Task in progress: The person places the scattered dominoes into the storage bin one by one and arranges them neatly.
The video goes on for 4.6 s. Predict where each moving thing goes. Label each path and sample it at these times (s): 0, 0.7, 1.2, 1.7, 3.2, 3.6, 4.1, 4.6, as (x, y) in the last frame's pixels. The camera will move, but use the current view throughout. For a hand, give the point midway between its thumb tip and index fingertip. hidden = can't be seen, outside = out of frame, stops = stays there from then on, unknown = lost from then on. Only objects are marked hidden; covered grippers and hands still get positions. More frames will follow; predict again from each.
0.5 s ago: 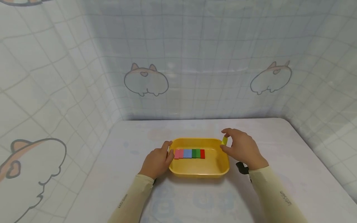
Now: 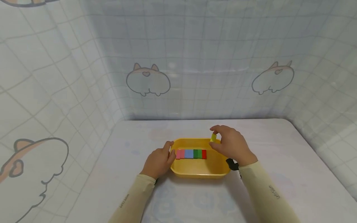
yellow domino: (213, 138) (200, 144) (200, 147) (204, 151) (208, 152) stops
right hand: (207, 139) (193, 146) (194, 149) (197, 152) stops

